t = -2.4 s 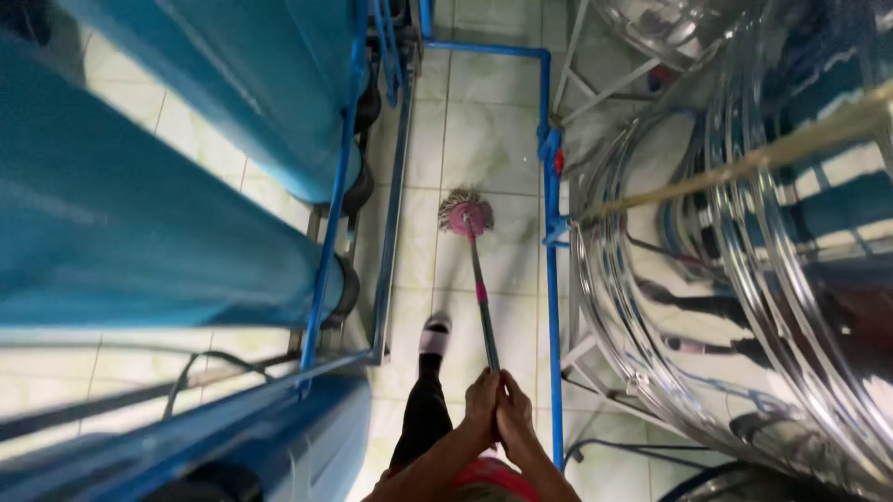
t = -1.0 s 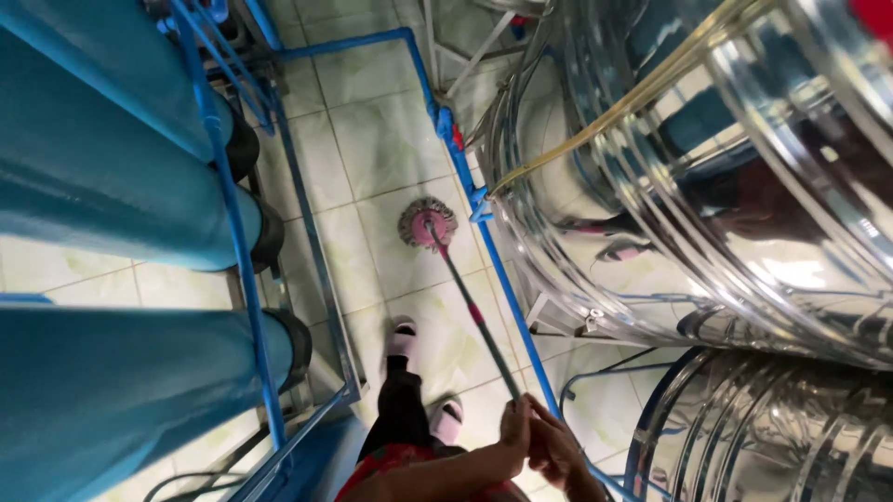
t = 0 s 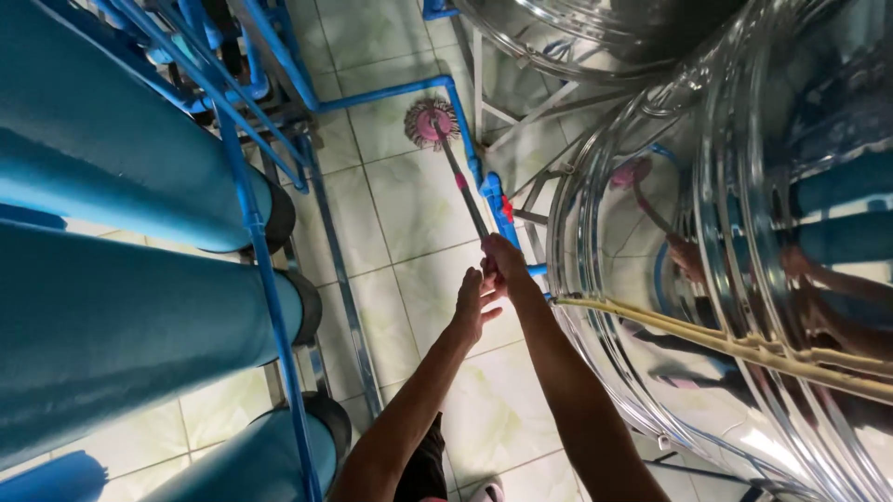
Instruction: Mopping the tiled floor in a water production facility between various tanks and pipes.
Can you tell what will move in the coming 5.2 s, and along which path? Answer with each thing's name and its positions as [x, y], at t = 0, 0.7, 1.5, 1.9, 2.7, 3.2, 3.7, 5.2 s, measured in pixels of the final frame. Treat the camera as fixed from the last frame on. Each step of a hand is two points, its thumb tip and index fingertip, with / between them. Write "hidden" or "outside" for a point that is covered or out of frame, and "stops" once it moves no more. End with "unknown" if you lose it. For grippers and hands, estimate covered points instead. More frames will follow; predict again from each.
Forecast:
pink spin mop: [460, 181] [470, 267] [410, 160] [391, 172] [447, 198] [432, 182] [401, 163] [462, 195]
left hand: [476, 269]/[487, 271] [498, 349]/[505, 359] [429, 237]/[439, 246] [429, 248]/[431, 244] [471, 277]/[478, 282] [460, 263]/[459, 260] [432, 240]/[437, 243] [479, 265]/[480, 273]
right hand: [487, 237]/[488, 237] [511, 361]/[502, 347] [434, 239]/[434, 228] [440, 252]/[433, 243] [482, 289]/[478, 279] [462, 265]/[461, 257] [435, 234]/[431, 229] [489, 280]/[483, 266]

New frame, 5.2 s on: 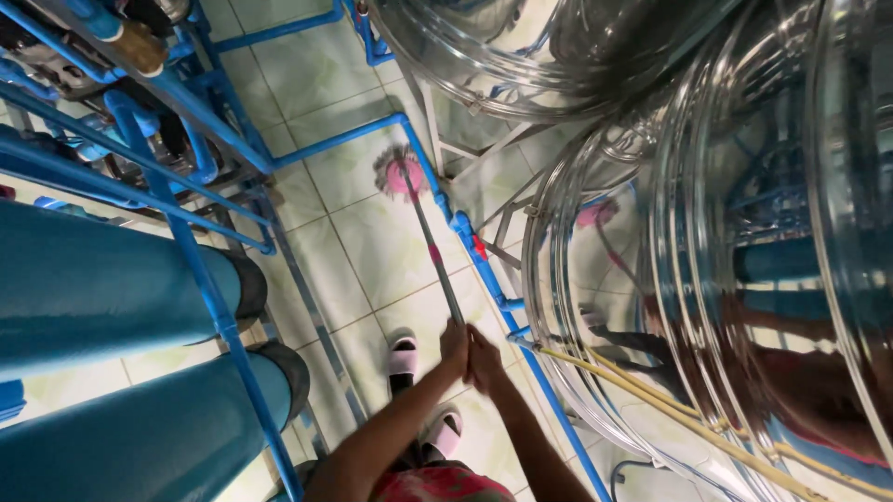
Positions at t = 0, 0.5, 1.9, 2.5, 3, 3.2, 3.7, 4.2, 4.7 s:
pink spin mop: [434, 254] [424, 253] [339, 98] [281, 49] [279, 37] [309, 34] [348, 95] [359, 77] [381, 91]
left hand: [460, 319]/[462, 325] [463, 329]/[470, 337] [372, 167]/[383, 176] [313, 127]/[327, 134] [311, 98]/[316, 101] [326, 96]/[334, 98] [358, 161]/[357, 161] [352, 131]/[359, 141] [376, 159]/[384, 168]
right hand: [472, 340]/[465, 324] [462, 339]/[458, 327] [364, 157]/[366, 154] [307, 102]/[312, 99] [311, 100]/[314, 102] [329, 99]/[332, 98] [355, 159]/[361, 161] [357, 146]/[362, 149] [374, 154]/[381, 153]

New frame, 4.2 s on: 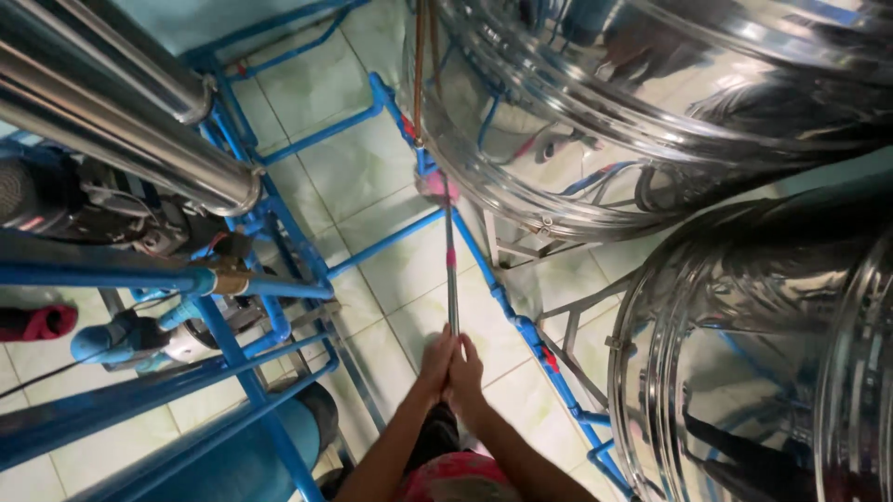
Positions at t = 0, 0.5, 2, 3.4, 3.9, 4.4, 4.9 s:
pink spin mop: [451, 258] [475, 269] outside [614, 322] [602, 354] [618, 358] [570, 382]
left hand: [452, 332]/[460, 338] [476, 349]/[484, 353] outside [580, 368]/[568, 365] [561, 414]/[562, 412] [568, 396]/[568, 403] [531, 469]/[533, 448]
right hand: [456, 341]/[458, 333] [478, 354]/[481, 341] outside [583, 375]/[575, 379] [553, 419]/[541, 417] [567, 405]/[566, 402] [535, 481]/[535, 465]

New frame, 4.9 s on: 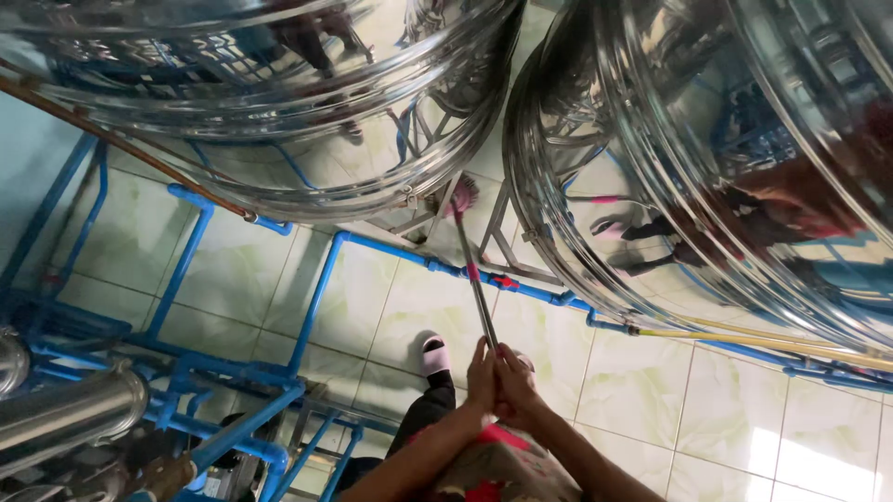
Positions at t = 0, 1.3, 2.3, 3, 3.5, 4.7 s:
pink spin mop: [472, 271] [438, 257] [400, 253] [310, 263] [329, 309] [550, 361]
left hand: [492, 351]/[487, 335] [422, 309]/[431, 315] [338, 295]/[346, 289] [122, 321]/[173, 270] [135, 295]/[178, 276] [480, 372]/[487, 368]
right hand: [497, 356]/[492, 346] [422, 310]/[415, 320] [349, 285]/[344, 293] [277, 263]/[269, 279] [297, 288]/[287, 299] [488, 358]/[479, 354]

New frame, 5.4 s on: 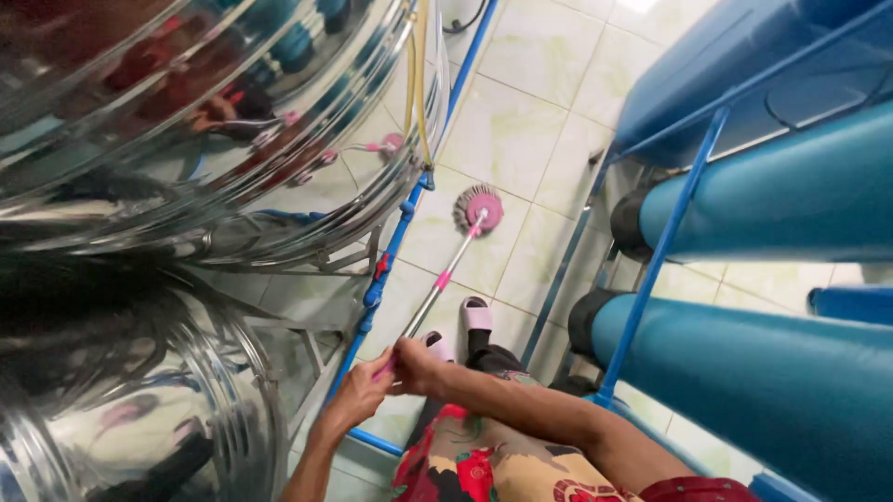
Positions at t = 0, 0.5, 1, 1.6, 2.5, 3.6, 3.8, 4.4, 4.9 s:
pink spin mop: [442, 280] [485, 252] [494, 227] [552, 184] [547, 155] [549, 66] [547, 16] [550, 50] outside
left hand: [392, 365]/[393, 341] [434, 313]/[434, 300] [436, 299]/[436, 277] [510, 247]/[509, 229] [526, 217]/[516, 203] [568, 126]/[554, 134] [575, 64]/[561, 80] [610, 95]/[618, 103] outside
right hand: [391, 351]/[387, 360] [426, 305]/[417, 310] [419, 301]/[417, 305] [500, 251]/[490, 264] [508, 229]/[511, 241] [549, 146]/[554, 137] [552, 84]/[564, 77] [585, 103]/[584, 87] outside

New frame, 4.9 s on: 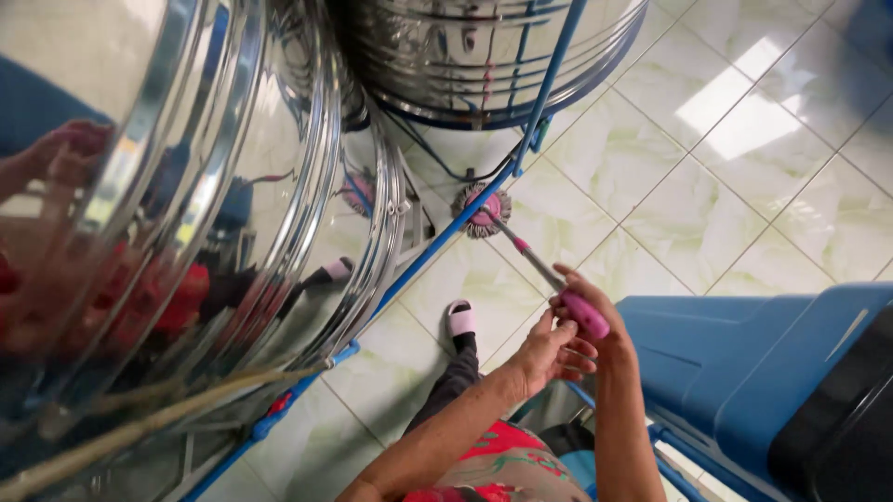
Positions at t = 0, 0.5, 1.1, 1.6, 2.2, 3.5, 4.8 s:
pink spin mop: [522, 247] [551, 198] [606, 172] [654, 187] [710, 270] [800, 205] outside
left hand: [570, 322]/[573, 322] [575, 248]/[561, 201] [623, 179]/[621, 170] [672, 174]/[665, 183] [725, 228]/[724, 238] [818, 139]/[788, 157] outside
right hand: [571, 278]/[556, 266] [594, 193]/[572, 202] [699, 125]/[692, 161] [777, 172]/[774, 183] [837, 191]/[781, 220] outside outside

